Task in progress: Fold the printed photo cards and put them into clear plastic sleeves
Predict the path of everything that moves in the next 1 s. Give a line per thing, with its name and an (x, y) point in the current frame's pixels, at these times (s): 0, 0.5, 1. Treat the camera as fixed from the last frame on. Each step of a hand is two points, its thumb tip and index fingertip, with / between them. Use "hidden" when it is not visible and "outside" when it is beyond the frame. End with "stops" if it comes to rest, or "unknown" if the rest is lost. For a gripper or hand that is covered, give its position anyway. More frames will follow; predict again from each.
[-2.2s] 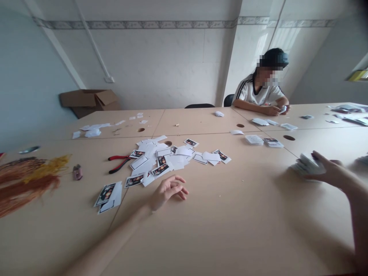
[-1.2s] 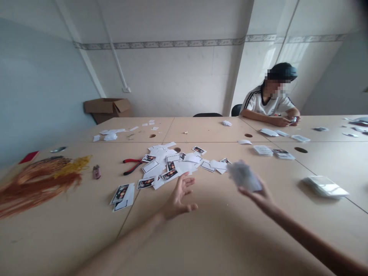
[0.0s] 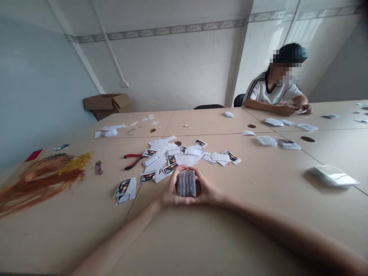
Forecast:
left hand: (192, 203)/(187, 168) (194, 200)/(193, 173) (194, 200)/(193, 174)

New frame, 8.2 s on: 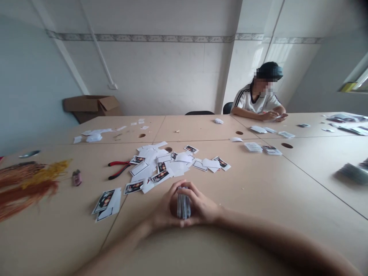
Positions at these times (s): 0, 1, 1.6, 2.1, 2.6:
thinner stack of sleeved photo cards: (183, 205) (183, 203) (181, 201) (179, 193) (179, 191)
left hand: (189, 225)/(185, 182) (192, 221)/(184, 180) (191, 219)/(179, 178) (184, 201)/(180, 180) (180, 191)/(181, 181)
right hand: (183, 230)/(177, 191) (185, 226)/(177, 186) (184, 222)/(180, 180) (180, 220)/(180, 179) (185, 207)/(181, 190)

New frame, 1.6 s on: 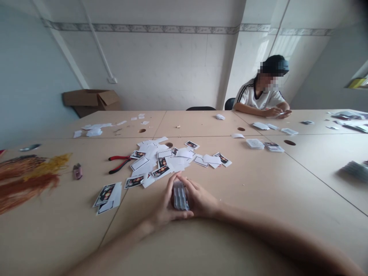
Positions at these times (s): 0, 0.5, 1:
thinner stack of sleeved photo cards: (181, 196) (178, 189) (178, 186)
left hand: (190, 214)/(179, 173) (183, 197)/(180, 176) (179, 187)/(180, 176)
right hand: (183, 217)/(179, 176) (179, 215)/(179, 175) (184, 202)/(180, 186)

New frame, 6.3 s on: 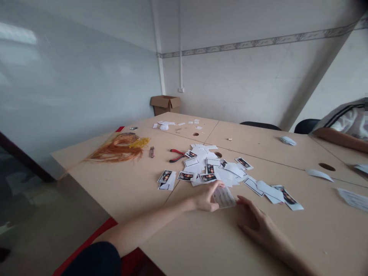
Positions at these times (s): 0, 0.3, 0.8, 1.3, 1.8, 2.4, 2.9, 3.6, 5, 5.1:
thinner stack of sleeved photo cards: (224, 197) (226, 202) (229, 204) (227, 196) (233, 198) (236, 204) (231, 205) (233, 212) (234, 202) (235, 201)
left hand: (219, 208)/(227, 188) (227, 220)/(233, 189) (233, 222)/(238, 190) (227, 193)/(220, 191) (232, 202)/(232, 191) (228, 191)/(235, 191) (218, 195)/(223, 202) (210, 187)/(215, 186) (196, 158)/(198, 154) (197, 163)/(200, 157)
right hand: (244, 222)/(239, 198) (246, 222)/(238, 202) (247, 227)/(237, 204) (249, 226)/(232, 210) (250, 218)/(240, 199) (246, 217)/(241, 205) (235, 218)/(232, 200) (243, 226)/(236, 202) (237, 209)/(239, 194) (239, 208)/(240, 193)

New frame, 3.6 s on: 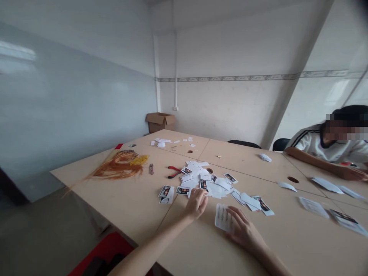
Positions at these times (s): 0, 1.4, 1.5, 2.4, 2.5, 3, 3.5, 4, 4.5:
thinner stack of sleeved photo cards: (224, 218) (225, 210) (225, 209) (225, 205) (225, 205) (226, 205) (226, 205) (225, 208) (228, 209)
left hand: (206, 197)/(209, 196) (194, 174)/(195, 170) (195, 177)/(197, 172) (198, 170)/(197, 166) (197, 168)/(196, 164) (201, 169)/(199, 162) (222, 166)/(221, 159) (223, 189)/(225, 180) unknown
right hand: (232, 228)/(226, 209) (228, 216)/(228, 202) (229, 215)/(229, 202) (230, 214)/(228, 199) (230, 214)/(228, 199) (230, 214)/(228, 200) (229, 215)/(230, 200) (227, 216)/(230, 203) (230, 216)/(232, 203)

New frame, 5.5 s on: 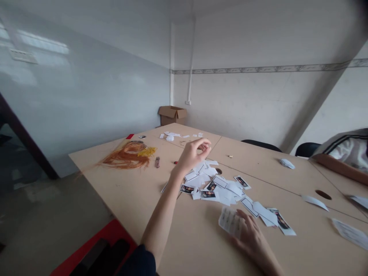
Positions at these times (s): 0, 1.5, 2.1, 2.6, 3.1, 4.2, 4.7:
left hand: (210, 149)/(213, 149) (213, 195)/(210, 191) (214, 194)/(214, 191) (209, 190)/(216, 188) (222, 201)/(228, 203) (226, 204)/(230, 205) (224, 201)/(226, 199)
right hand: (236, 235)/(237, 213) (266, 219)/(261, 212) (265, 220)/(259, 215) (259, 222)/(252, 218) (242, 230)/(238, 208) (242, 232)/(233, 209) (243, 231)/(233, 209)

